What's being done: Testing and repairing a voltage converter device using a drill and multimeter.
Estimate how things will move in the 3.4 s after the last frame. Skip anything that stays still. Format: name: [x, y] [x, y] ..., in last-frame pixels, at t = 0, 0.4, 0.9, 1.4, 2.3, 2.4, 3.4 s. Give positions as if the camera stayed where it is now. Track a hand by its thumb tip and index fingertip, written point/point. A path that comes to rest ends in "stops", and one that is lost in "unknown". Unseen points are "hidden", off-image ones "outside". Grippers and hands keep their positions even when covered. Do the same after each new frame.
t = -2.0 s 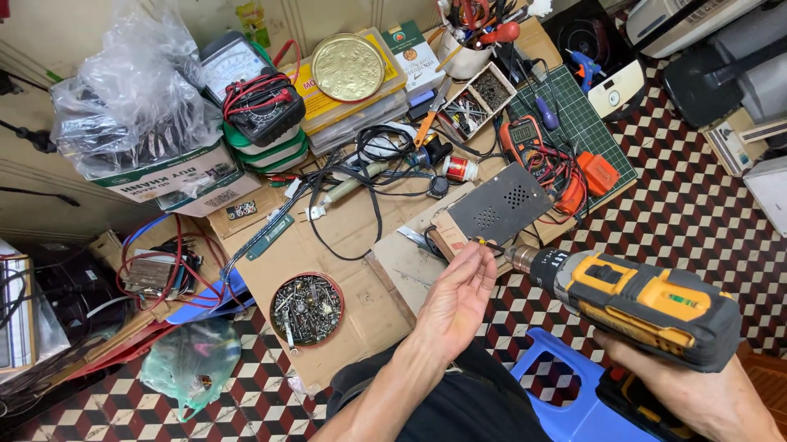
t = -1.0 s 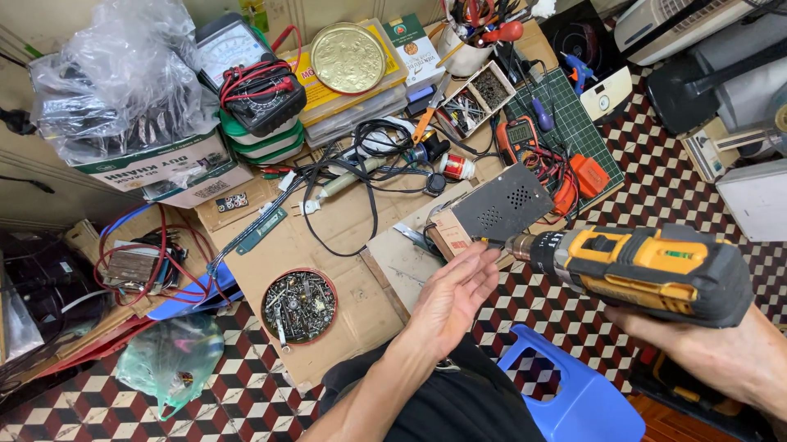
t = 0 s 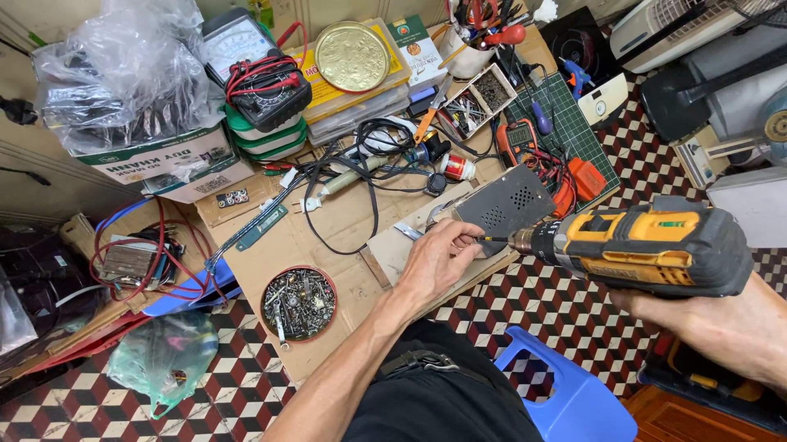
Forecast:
yellow and black cordless drill: [642, 250] [642, 244] [642, 236] [646, 235] [646, 242] [649, 242] [639, 250]
left hand: [477, 250]/[479, 232] [480, 252]/[480, 231] [461, 247]/[481, 210] [462, 244]/[483, 218] stops
right hand: [622, 312]/[605, 289] [615, 298]/[612, 277] [637, 306]/[613, 283] [618, 298]/[605, 269] [627, 303]/[610, 271] [637, 303]/[615, 270] [618, 304]/[600, 264]

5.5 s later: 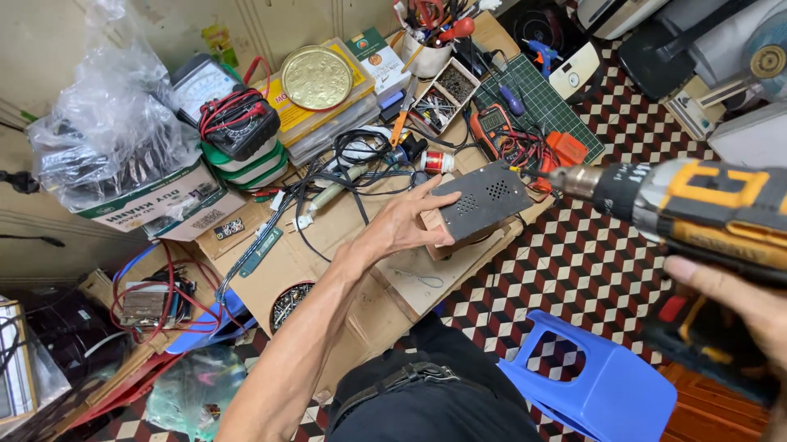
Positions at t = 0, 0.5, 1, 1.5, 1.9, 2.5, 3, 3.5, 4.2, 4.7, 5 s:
yellow and black cordless drill: [713, 227] [606, 336] [474, 323] [438, 323] [422, 316] [386, 312] [383, 338] [381, 361] [327, 322] [362, 315] [362, 315]
round red tin of screws: [291, 304] [291, 304] [291, 304] [300, 312] [297, 332] [275, 311] [286, 284] stops
flat dark green tool: [259, 252] [259, 252] [259, 252] [259, 252] [259, 252] [259, 252] [259, 252] [226, 232] [229, 226] stops
left hand: [446, 247]/[458, 200] [444, 225]/[452, 201] [275, 257]/[270, 237] [268, 336]/[265, 324] [273, 364]/[271, 346] [258, 345]/[261, 335] [223, 274]/[198, 253] [199, 260]/[192, 243] [282, 346]/[263, 339] [344, 314]/[318, 295] [479, 247]/[429, 213]
right hand: [706, 292]/[712, 273] [580, 358]/[588, 340] [467, 348]/[465, 336] [441, 344]/[439, 332] [432, 344]/[429, 329] [392, 333]/[392, 320] unknown

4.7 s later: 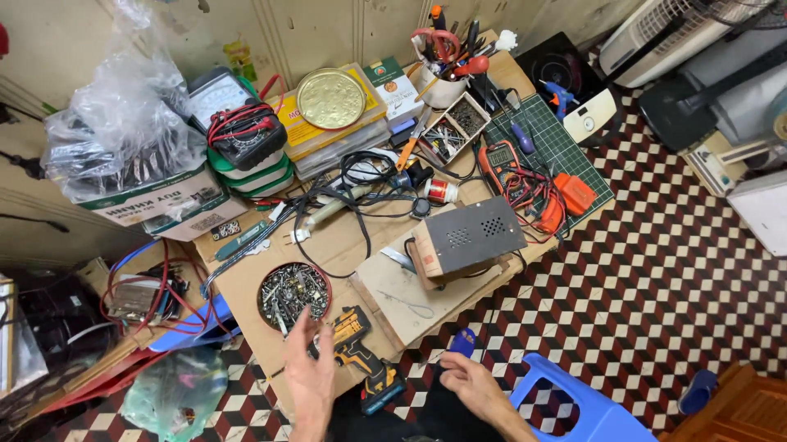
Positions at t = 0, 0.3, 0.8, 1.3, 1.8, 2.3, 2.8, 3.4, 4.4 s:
voltage converter box: [467, 238] [467, 238] [467, 238] [466, 227] [461, 212] [467, 226] [469, 252] [474, 244] [440, 253]
left hand: [329, 328]/[306, 307] [460, 272]/[412, 235] [471, 261]/[435, 228] [469, 272]/[419, 203] [467, 251]/[410, 199] [456, 204]/[431, 218] [443, 245]/[409, 253] [451, 258]/[430, 255] [426, 302]/[419, 282]
right hand: [444, 378]/[442, 358] [536, 345]/[528, 328] [572, 279]/[561, 246] [521, 254]/[504, 173] [507, 232]/[485, 168] [489, 190]/[472, 199] [490, 214]/[476, 219] [549, 186]/[536, 185] [552, 250]/[530, 192]

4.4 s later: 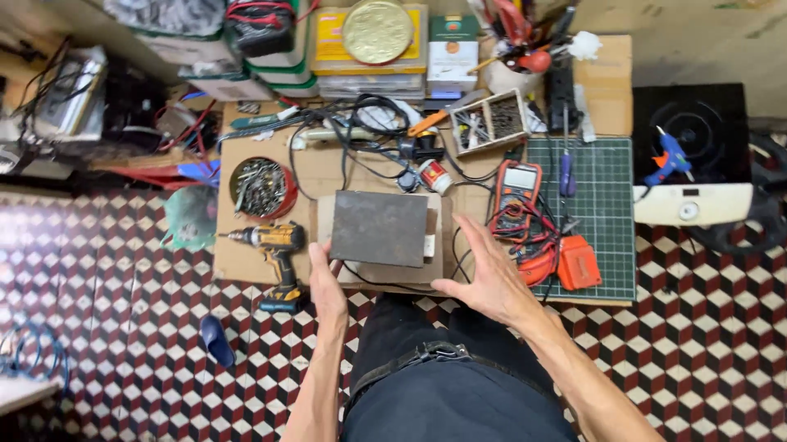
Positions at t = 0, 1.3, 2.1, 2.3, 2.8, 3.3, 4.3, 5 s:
voltage converter box: [380, 228] [348, 247] [385, 243] [391, 232] [374, 238] [367, 224] [367, 224] [374, 214]
black power cord with plug: [460, 255] [460, 255] [460, 255] [460, 255] [460, 255] [477, 343] [686, 169] [551, 272]
left hand: [311, 249]/[334, 236] [336, 262]/[363, 261] [333, 249]/[368, 237] [335, 228]/[374, 228] [394, 292]/[404, 285] [402, 295]/[423, 297] [419, 280]/[426, 295] unknown
right hand: [441, 282]/[462, 217] [346, 292]/[331, 211] [384, 200]/[387, 197] [406, 192]/[401, 189] [516, 238]/[504, 248] [534, 235]/[522, 235] outside [592, 89]/[590, 83]

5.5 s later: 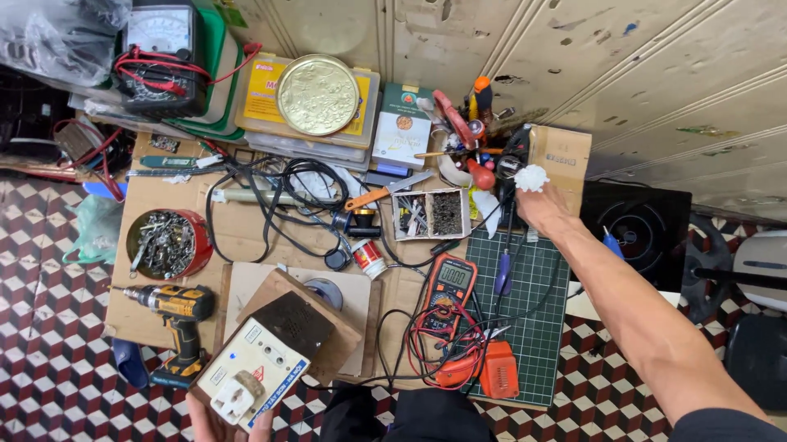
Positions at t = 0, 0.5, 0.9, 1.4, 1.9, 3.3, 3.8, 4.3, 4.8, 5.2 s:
voltage converter box: [258, 366] [265, 358] [199, 404] stops
black power cord with plug: [498, 338] [497, 331] [363, 401] stops
left hand: [266, 401]/[211, 363] [278, 411]/[202, 382] outside/[180, 427] outside outside outside/[260, 440] outside/[285, 430] outside outside outside
right hand: [525, 199]/[525, 196] [521, 197]/[531, 182] [525, 356]/[540, 340] outside outside [324, 400]/[329, 390] [343, 377]/[346, 377] outside outside outside

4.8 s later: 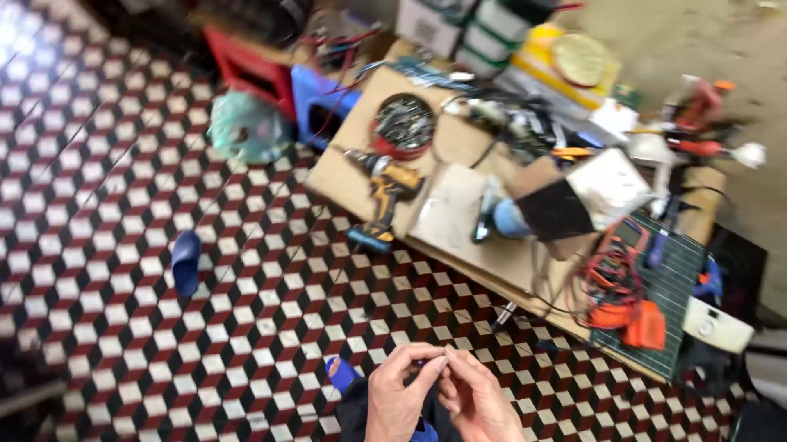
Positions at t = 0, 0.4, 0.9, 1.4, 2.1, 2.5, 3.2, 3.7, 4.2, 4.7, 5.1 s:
voltage converter box: [590, 196] [590, 196] [590, 196] [590, 196] [590, 196] [590, 196] [590, 196] [590, 196] [660, 218] stops
red and black multimeter leads: [612, 273] [612, 273] [612, 273] [612, 273] [612, 273] [612, 273] [612, 273] [612, 273] [612, 273] [649, 313] [627, 311]
left hand: [442, 361]/[442, 352] [564, 298]/[568, 297] [559, 212]/[580, 226] [565, 191]/[580, 207] [475, 179]/[473, 177] [467, 159]/[468, 157] [471, 193]/[468, 205] [590, 208]/[580, 199] [683, 253]/[671, 211] stops
right hand: [454, 350]/[450, 361] [584, 305]/[570, 306] [590, 239]/[573, 229] [588, 217]/[573, 207] [537, 323]/[524, 320] [522, 350]/[510, 348] [561, 324]/[543, 322] [702, 363]/[675, 363] [740, 345]/[731, 338] [721, 324]/[704, 330] [670, 308]/[678, 298]

